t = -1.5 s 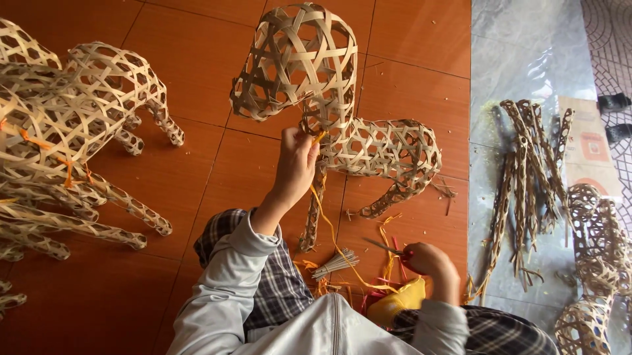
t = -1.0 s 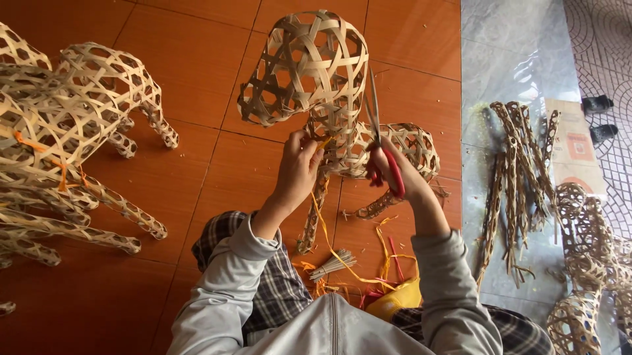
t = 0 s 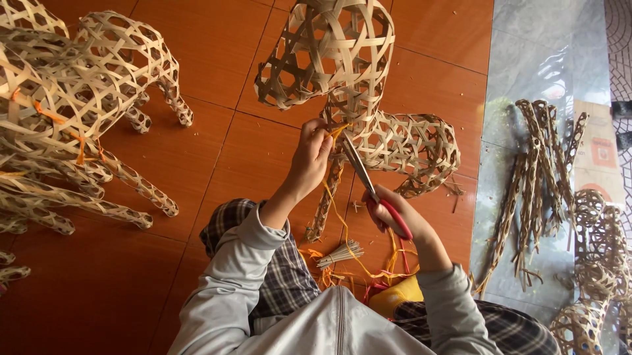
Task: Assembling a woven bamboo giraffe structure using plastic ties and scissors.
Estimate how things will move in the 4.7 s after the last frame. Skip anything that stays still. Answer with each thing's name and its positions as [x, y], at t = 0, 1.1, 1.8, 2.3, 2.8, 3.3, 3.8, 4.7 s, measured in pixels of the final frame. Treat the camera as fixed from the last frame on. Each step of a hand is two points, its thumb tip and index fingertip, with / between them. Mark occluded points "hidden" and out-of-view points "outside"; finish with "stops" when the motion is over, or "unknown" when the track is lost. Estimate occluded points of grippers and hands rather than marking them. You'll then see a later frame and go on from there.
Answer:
woven bamboo giraffe frame: [360, 123] [376, 126] [387, 120] [387, 118] [396, 128] [361, 129] [369, 132] [400, 147]
red-handled scissors: [373, 195] [355, 187] [376, 190] [418, 212] [364, 255] stops
woven bamboo leg tube: [505, 217] [505, 217] [505, 217] [505, 217] [505, 217] [561, 241] [597, 188] [377, 213]
long orange plastic tie: [346, 232] [339, 220] hidden hidden hidden hidden hidden hidden
left hand: [330, 137]/[331, 135] [338, 145]/[339, 144] [359, 158]/[359, 153] [371, 160]/[376, 150] [360, 151]/[364, 147] [322, 117]/[324, 119] [314, 117]/[319, 115] [354, 231]/[370, 211]
right hand: [378, 209]/[364, 202] [345, 193]/[349, 191] [370, 197]/[387, 189] [406, 208]/[413, 207] [414, 230]/[415, 234] [471, 284]/[500, 291] [478, 219]/[474, 218] [396, 211]/[379, 214]

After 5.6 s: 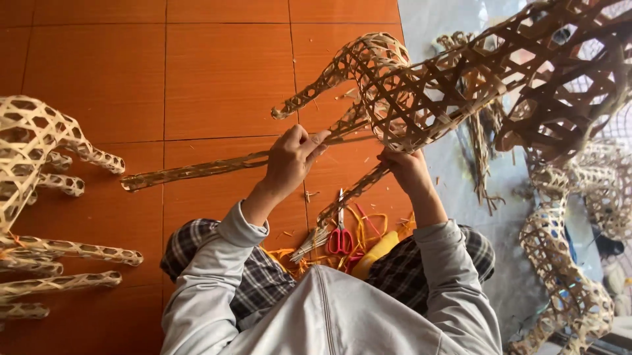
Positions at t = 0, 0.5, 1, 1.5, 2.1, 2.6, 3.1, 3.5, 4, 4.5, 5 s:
woven bamboo giraffe frame: [425, 104] [425, 113] [422, 120] [411, 121] [387, 126] [370, 134] [376, 134] [375, 137] [368, 136] [426, 120] [426, 124]
woven bamboo leg tube: [232, 166] [260, 158] [231, 162] [204, 149] [213, 164] [216, 170] [201, 169] [211, 173] [206, 168] [303, 125] [362, 99]
left hand: [327, 147]/[329, 131] [313, 126]/[315, 112] [333, 149]/[332, 142] [333, 156]/[332, 149] [336, 152]/[335, 147] [330, 147]/[322, 151] [338, 158]/[327, 162] [342, 153]/[337, 153] [343, 152]/[337, 138] [357, 157]/[352, 147] [357, 154]/[352, 145]
right hand: [391, 151]/[391, 143] [394, 155]/[396, 144] [389, 162]/[391, 150] [396, 160]/[399, 152] [373, 174]/[373, 163] [365, 179]/[367, 159] [371, 171]/[372, 170] [365, 175]/[360, 168] [398, 178]/[418, 132] [453, 143]/[471, 112] [451, 145]/[463, 115]

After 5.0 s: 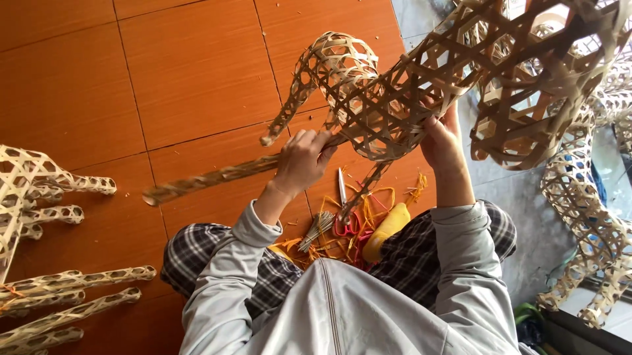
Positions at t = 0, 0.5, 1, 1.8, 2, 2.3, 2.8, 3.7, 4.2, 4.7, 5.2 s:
woven bamboo giraffe frame: [395, 106] [399, 105] [387, 112] [387, 108] [379, 107] [373, 119] [378, 130] [376, 147] [367, 134] [352, 102] [336, 97]
woven bamboo leg tube: [247, 169] [267, 172] [276, 184] [290, 182] [283, 168] [317, 131] [285, 165] [313, 163] [306, 160] [290, 181] [298, 183]
left hand: [335, 145]/[328, 136] [339, 144]/[333, 135] [344, 140]/[333, 136] [330, 139]/[338, 147] [323, 131]/[334, 134] [316, 118]/[335, 117] [340, 139]/[336, 134] [319, 129]/[327, 142] [313, 120]/[319, 137] [315, 148]/[315, 145] [328, 142]/[321, 145]
right hand: [431, 118]/[440, 79] [434, 114]/[441, 81] [420, 119]/[430, 87] [413, 128]/[427, 89] [411, 131]/[424, 101] [403, 133]/[413, 115] [417, 128]/[418, 113] [392, 167]/[397, 142] [370, 158]/[369, 134] [458, 110]/[453, 49] [354, 58]/[347, 19]

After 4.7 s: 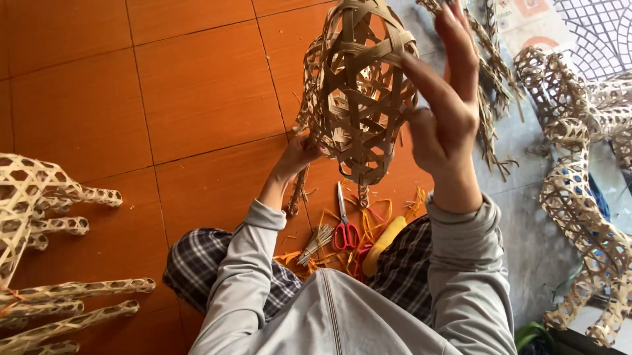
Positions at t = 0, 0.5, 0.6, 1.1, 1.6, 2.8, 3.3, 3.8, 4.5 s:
woven bamboo giraffe frame: [354, 104] [338, 99] [356, 96] [358, 93] [346, 94] hidden [265, 146] [267, 126] [280, 103]
woven bamboo leg tube: [299, 182] [306, 185] [304, 183] [308, 179] [311, 177] hidden [272, 173] [280, 178] [292, 184]
long orange plastic tie: hidden hidden hidden hidden hidden hidden hidden [334, 169] [413, 106]
left hand: [323, 151]/[323, 148] [335, 145]/[328, 148] [333, 143]/[321, 148] [333, 142]/[322, 146] [329, 137]/[330, 135] unknown
right hand: [439, 100]/[429, 46] [346, 58]/[338, 24] [435, 88]/[421, 59] [351, 166]/[374, 139] [354, 160]/[367, 138] unknown

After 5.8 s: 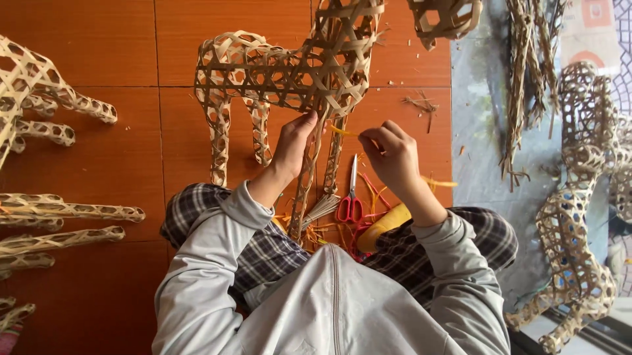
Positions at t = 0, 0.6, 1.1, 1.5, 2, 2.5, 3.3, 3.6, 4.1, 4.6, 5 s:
woven bamboo giraffe frame: [326, 74] [325, 74] [337, 80] [335, 78] [341, 84] [344, 78] [333, 84] [334, 83] [340, 83] stops
woven bamboo leg tube: [307, 173] [308, 178] [307, 184] [307, 181] [306, 195] [303, 193] [315, 200] [317, 195] [322, 193] [331, 184] [330, 188]
long orange plastic tie: [390, 158] [361, 149] [361, 158] [352, 154] [347, 166] [343, 171] [345, 164] [337, 171] [339, 150] [336, 145] [343, 149]
left hand: [312, 114]/[324, 120] [312, 125]/[320, 132] [318, 129]/[318, 139] [306, 126]/[305, 131] [331, 133]/[328, 130] [334, 138]/[332, 135] [332, 135]/[327, 132] [320, 135]/[320, 137] [333, 142]/[322, 147] [327, 141]/[327, 143] [340, 145]/[337, 140]
right hand: [361, 137]/[363, 135] [344, 132]/[344, 110] [337, 131]/[336, 134] [341, 131]/[336, 121] [336, 142]/[341, 139] [340, 135]/[334, 126] [337, 140]/[329, 123] [338, 142]/[338, 137] [343, 134]/[343, 133] [355, 138]/[354, 138] [344, 151]/[343, 147]

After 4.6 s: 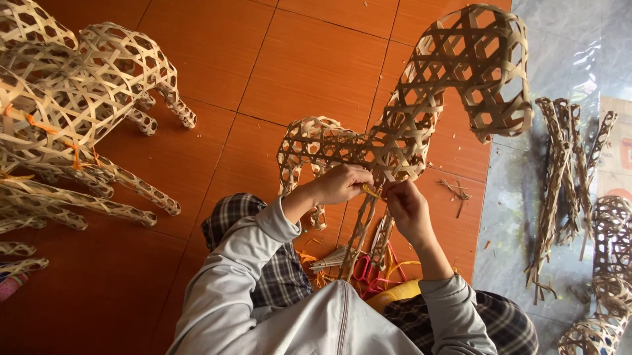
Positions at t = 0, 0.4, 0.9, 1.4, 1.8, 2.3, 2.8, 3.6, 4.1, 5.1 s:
woven bamboo giraffe frame: [393, 146] [395, 146] [403, 147] [402, 146] [402, 146] [395, 148] [391, 110] [379, 115] [381, 114] [396, 132]
red-handled scissors: [369, 256] [369, 256] [369, 256] [369, 256] [369, 256] [369, 256] [369, 256] [369, 256] [371, 250] [391, 235]
woven bamboo leg tube: [359, 229] [360, 231] [364, 233] [361, 236] [362, 238] [362, 228] [353, 191] [346, 193] [351, 191] [362, 204]
long orange plastic tie: [375, 195] [382, 199] [386, 203] [385, 205] [388, 214] [393, 212] [371, 185] [376, 228] [383, 222] [387, 229]
left hand: [367, 190]/[367, 192] [379, 196]/[378, 191] [379, 192]/[379, 188] [381, 188]/[388, 173] [381, 194]/[377, 185] [368, 199]/[363, 199] [368, 175]/[366, 168] [357, 159]/[350, 163] [362, 162]/[354, 166] [368, 177]/[366, 182]
right hand: [394, 194]/[393, 193] [382, 200]/[383, 196] [387, 192]/[386, 176] [382, 191]/[383, 185] [385, 189]/[381, 190] [393, 192]/[396, 192] [374, 204]/[373, 191] [352, 265]/[359, 262] [358, 259]/[368, 258] [392, 242]/[385, 245]

